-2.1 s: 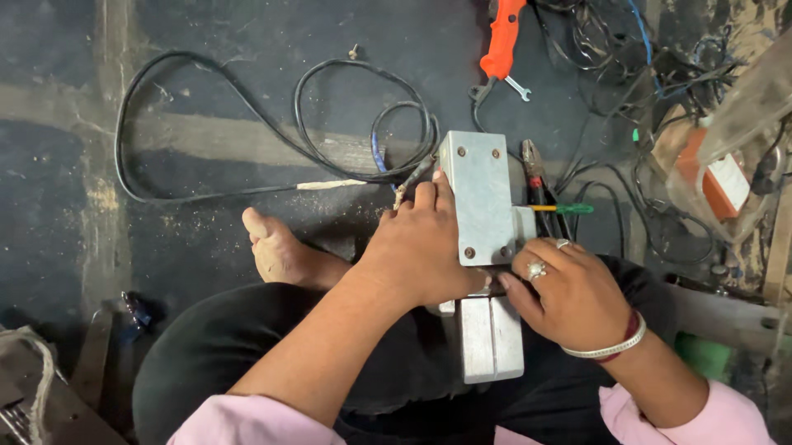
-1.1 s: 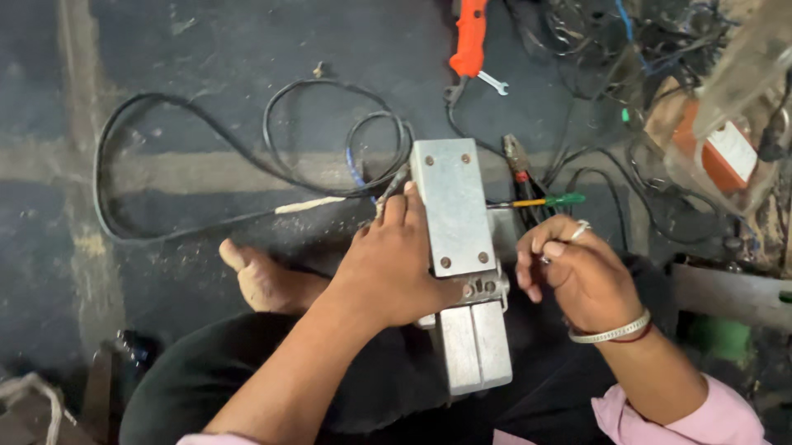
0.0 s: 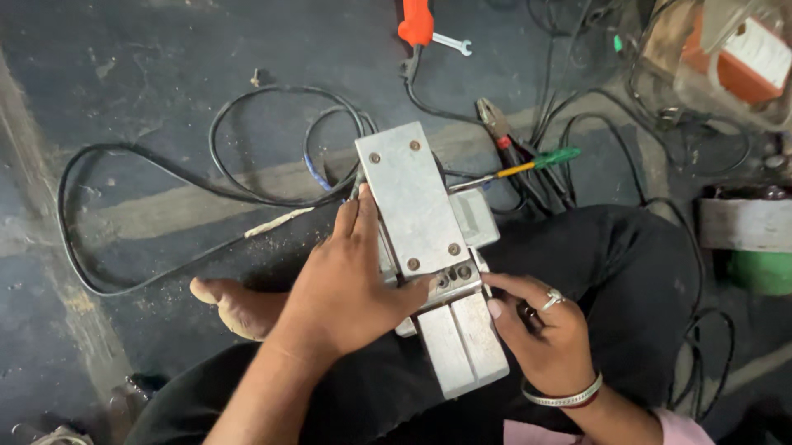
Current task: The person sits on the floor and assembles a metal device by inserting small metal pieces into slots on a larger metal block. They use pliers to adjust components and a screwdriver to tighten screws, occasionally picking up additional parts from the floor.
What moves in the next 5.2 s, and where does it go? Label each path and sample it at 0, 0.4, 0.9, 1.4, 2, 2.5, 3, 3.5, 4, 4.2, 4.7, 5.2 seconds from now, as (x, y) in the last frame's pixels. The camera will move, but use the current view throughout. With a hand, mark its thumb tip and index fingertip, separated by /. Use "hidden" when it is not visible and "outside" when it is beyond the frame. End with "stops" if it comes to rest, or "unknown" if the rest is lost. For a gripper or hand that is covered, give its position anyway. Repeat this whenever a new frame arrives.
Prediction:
small metal socket wrench: (530, 316) (529, 315) (529, 316) (535, 317) (536, 315) (533, 316) (535, 311) (488, 255) hidden hidden hidden (429, 225)
left hand: (424, 286)/(360, 187) (401, 316)/(361, 195) (404, 321)/(364, 191) (412, 315)/(364, 192) (416, 316)/(367, 195) (414, 322)/(365, 194) (409, 327)/(368, 187) (418, 322)/(366, 193) (423, 322)/(369, 193) stops
right hand: (492, 307)/(486, 281) (490, 308)/(487, 281) (493, 313)/(487, 285) (499, 312)/(496, 285) (501, 309)/(498, 285) (497, 307)/(490, 287) (500, 305)/(493, 281) (493, 271)/(478, 246) (464, 273)/(459, 256) (445, 254)/(438, 235) (400, 251)/(391, 212) (437, 235)/(432, 210)

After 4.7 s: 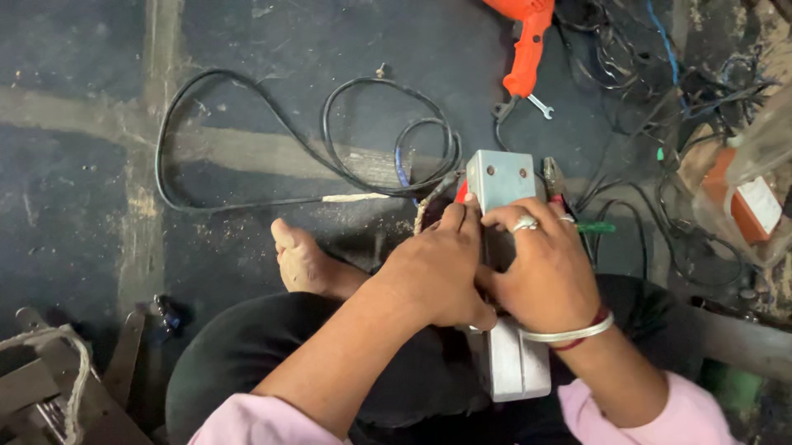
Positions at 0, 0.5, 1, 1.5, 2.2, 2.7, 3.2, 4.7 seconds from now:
small metal socket wrench: hidden (512, 246) (550, 262) (545, 268) (503, 291) (502, 298) (503, 291) (500, 299)
right hand: (479, 260)/(488, 224) (517, 256)/(519, 235) (551, 275)/(550, 252) (540, 276)/(545, 253) (518, 298)/(515, 285) (506, 298)/(519, 286) (507, 303)/(511, 281) (503, 311)/(507, 293)

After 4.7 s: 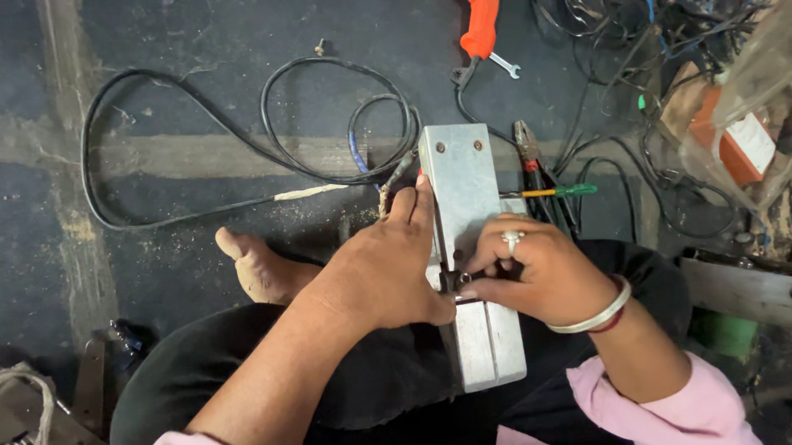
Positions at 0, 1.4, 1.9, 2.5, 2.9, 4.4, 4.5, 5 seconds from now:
small metal socket wrench: (464, 279) (463, 279) (458, 282) (460, 285) (457, 286) (554, 332) stops
right hand: (468, 292)/(470, 273) (464, 296)/(471, 272) (470, 292)/(463, 277) (479, 288)/(464, 276) (465, 297)/(462, 281) (520, 322)/(512, 293) (519, 325)/(510, 294) (528, 337)/(509, 295)

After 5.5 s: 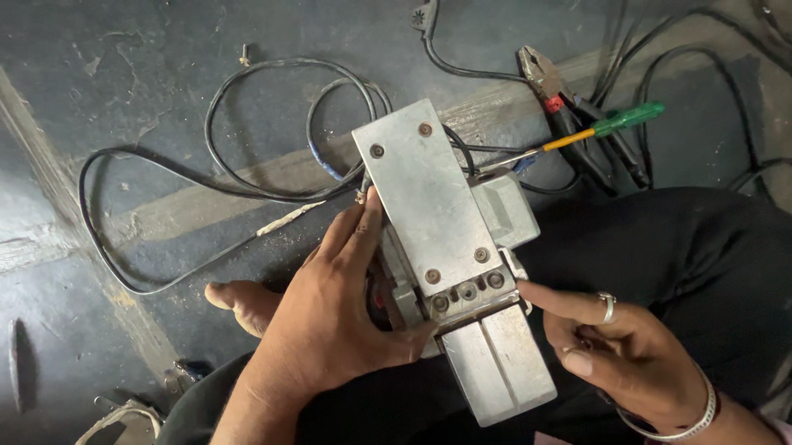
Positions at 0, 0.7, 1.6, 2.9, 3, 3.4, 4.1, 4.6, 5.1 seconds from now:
silver electric planer: (457, 265) (454, 257) (438, 242) (423, 250) (424, 250) (427, 251) (410, 264) (403, 274) (442, 244)
small metal socket wrench: (587, 342) (586, 333) (545, 324) hidden hidden hidden hidden hidden hidden
left hand: (426, 338)/(369, 189) (419, 328)/(365, 214) (453, 343)/(410, 294) (402, 328)/(390, 300) (400, 325)/(392, 301) (407, 336)/(390, 307) (381, 347)/(388, 322) (374, 356)/(388, 330) (421, 333)/(410, 297)
right hand: (571, 355)/(533, 291) (552, 336)/(532, 280) (492, 331)/(496, 263) (485, 350)/(497, 272) (488, 352)/(499, 271) (494, 355)/(500, 269) (486, 365)/(470, 275) (486, 366)/(466, 282) (498, 349)/(494, 256)

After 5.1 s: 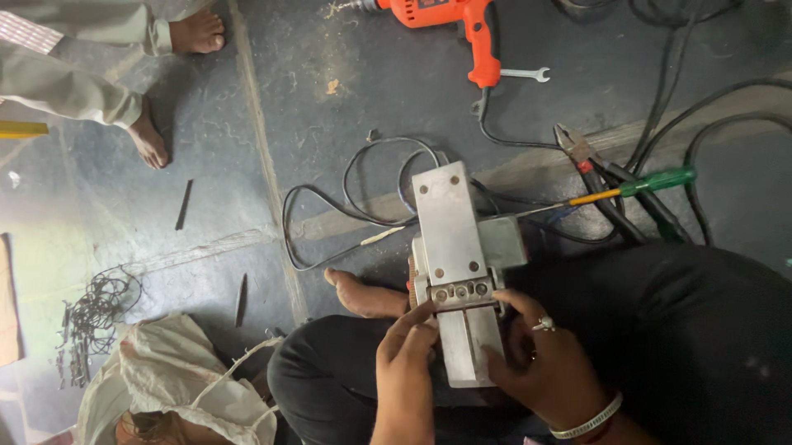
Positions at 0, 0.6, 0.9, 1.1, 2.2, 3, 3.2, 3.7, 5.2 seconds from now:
silver electric planer: (457, 269) (453, 269) (456, 267) (462, 270) (482, 272) (485, 275) (489, 276) (493, 275) (466, 296)
left hand: (428, 327)/(435, 305) (450, 333)/(428, 301) (433, 332)/(430, 299) (438, 334)/(431, 301) (478, 350)/(446, 305) (484, 353)/(452, 306) (483, 353)/(454, 305) (483, 351)/(453, 304) (459, 364)/(424, 320)
right hand: (483, 355)/(495, 286) (483, 359)/(489, 279) (483, 356)/(492, 282) (484, 359)/(500, 284) (494, 376)/(516, 304) (501, 384)/(522, 320) (508, 381)/(527, 320) (521, 371)/(536, 319) (487, 418)/(503, 344)

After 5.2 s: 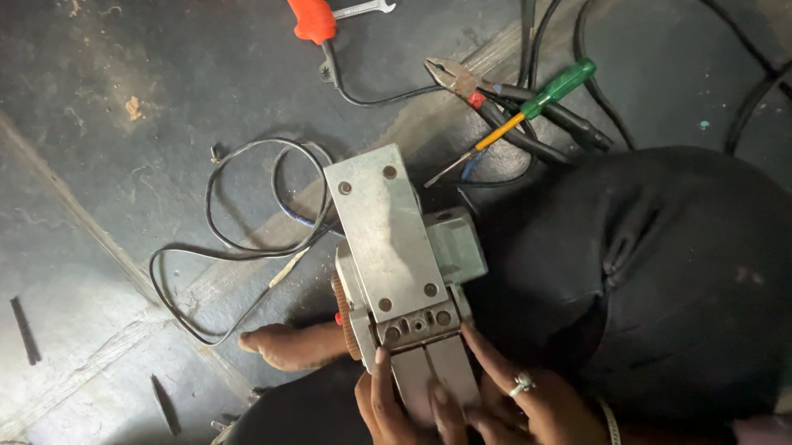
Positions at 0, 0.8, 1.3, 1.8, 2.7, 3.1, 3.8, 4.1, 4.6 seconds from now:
silver electric planer: (407, 295) (411, 306) (416, 302) (421, 297) (419, 282) stops
small metal socket wrench: hidden hidden hidden (541, 386) (493, 291) (455, 314) (447, 320) hidden hidden
left hand: (431, 381)/(370, 352) (430, 386)/(372, 360) (437, 383)/(377, 357) (445, 381)/(383, 352) (459, 377)/(396, 336) (464, 379)/(401, 336) stops
right hand: (484, 420)/(468, 331) (489, 429)/(480, 350) (490, 423)/(480, 341) (508, 397)/(505, 321) (507, 302)/(490, 275) (470, 324)/(454, 302) (461, 338)/(450, 315) (454, 331)/(456, 310) (449, 320)/(464, 301)

